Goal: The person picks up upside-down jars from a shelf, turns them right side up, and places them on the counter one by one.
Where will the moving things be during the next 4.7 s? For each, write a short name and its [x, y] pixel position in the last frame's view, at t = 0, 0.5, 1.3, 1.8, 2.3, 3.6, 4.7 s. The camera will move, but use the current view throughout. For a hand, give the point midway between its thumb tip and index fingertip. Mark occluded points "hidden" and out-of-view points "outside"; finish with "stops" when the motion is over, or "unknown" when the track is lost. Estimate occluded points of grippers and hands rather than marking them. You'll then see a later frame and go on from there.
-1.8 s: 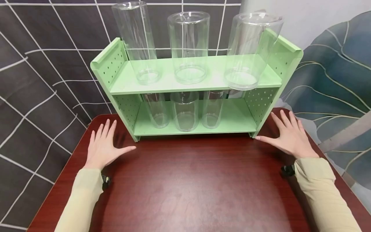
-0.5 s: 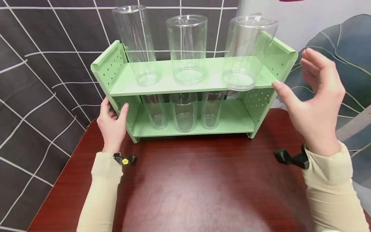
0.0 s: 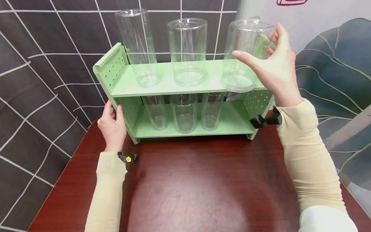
wide clear plastic jar with lid: [245, 56] [246, 56] [253, 68] [242, 99] [225, 122] [189, 135] [121, 139]
left hand: [119, 101] [119, 102] [119, 101] [119, 101] [114, 107] [176, 142] [115, 134]
right hand: [262, 37] [256, 38] [264, 51] [253, 90] [235, 116] [208, 132] [270, 94]

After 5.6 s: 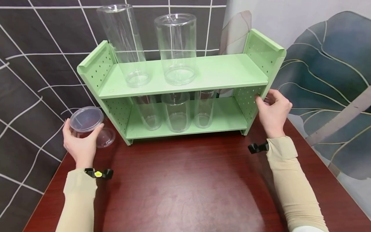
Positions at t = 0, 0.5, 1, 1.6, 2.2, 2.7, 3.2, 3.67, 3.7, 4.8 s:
wide clear plastic jar with lid: [177, 50] [177, 50] [177, 50] [177, 50] [177, 50] [178, 49] [175, 47] [166, 57] [166, 58] [179, 128]
left hand: [86, 122] [85, 121] [71, 102] [137, 75] [171, 59] [176, 55] [174, 58] [166, 71] [165, 72] [176, 135]

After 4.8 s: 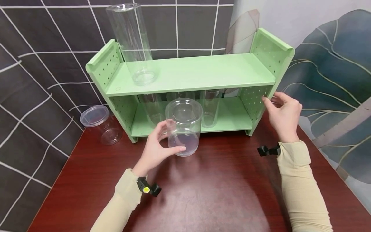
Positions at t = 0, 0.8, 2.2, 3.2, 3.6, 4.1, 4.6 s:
wide clear plastic jar with lid: [184, 127] [196, 147] [206, 142] [254, 114] [277, 108] [297, 106] [284, 114]
left hand: [181, 134] [193, 147] [144, 118] [120, 104] [114, 100] stops
right hand: [269, 93] [226, 124] [217, 144] [256, 122] [278, 117] [299, 113] [288, 118]

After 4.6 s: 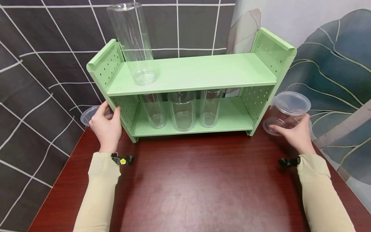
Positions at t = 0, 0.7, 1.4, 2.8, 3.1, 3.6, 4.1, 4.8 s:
tall narrow clear plastic jar with lid: [134, 44] [134, 44] [134, 44] [134, 44] [134, 44] [136, 44] [146, 41] [166, 36]
right hand: [290, 118] [282, 116] [311, 80] [176, 63] [151, 57] [144, 62] [154, 61] [169, 66]

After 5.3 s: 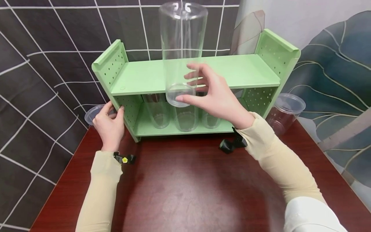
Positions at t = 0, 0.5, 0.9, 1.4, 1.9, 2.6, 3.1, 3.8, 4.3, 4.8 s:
tall narrow clear plastic jar with lid: [182, 55] [190, 90] [194, 114] [197, 128] [195, 137] [194, 147] [193, 151] [176, 148] [153, 143] [122, 138]
left hand: [120, 102] [120, 102] [120, 102] [120, 102] [120, 102] [157, 124] [189, 154] [178, 151] [157, 145] [128, 142]
right hand: [184, 82] [194, 115] [199, 132] [203, 141] [208, 147] [208, 146] [198, 149] [209, 131] [255, 108] [280, 97]

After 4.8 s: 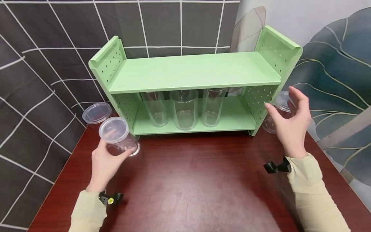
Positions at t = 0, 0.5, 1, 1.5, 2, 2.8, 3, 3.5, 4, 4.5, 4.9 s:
tall narrow clear plastic jar with lid: [120, 137] [102, 137] [94, 139] stops
tall narrow clear plastic jar with lid: [156, 107] [156, 107] [156, 107] [156, 107] [156, 107] [156, 107] [156, 107] [156, 107] [155, 108] [154, 110] [148, 113]
left hand: [127, 141] [108, 143] [99, 143] [93, 138] [88, 128] [142, 128] [149, 124] [158, 112] [158, 112] [158, 115] [153, 120]
right hand: [281, 95] [273, 91] stops

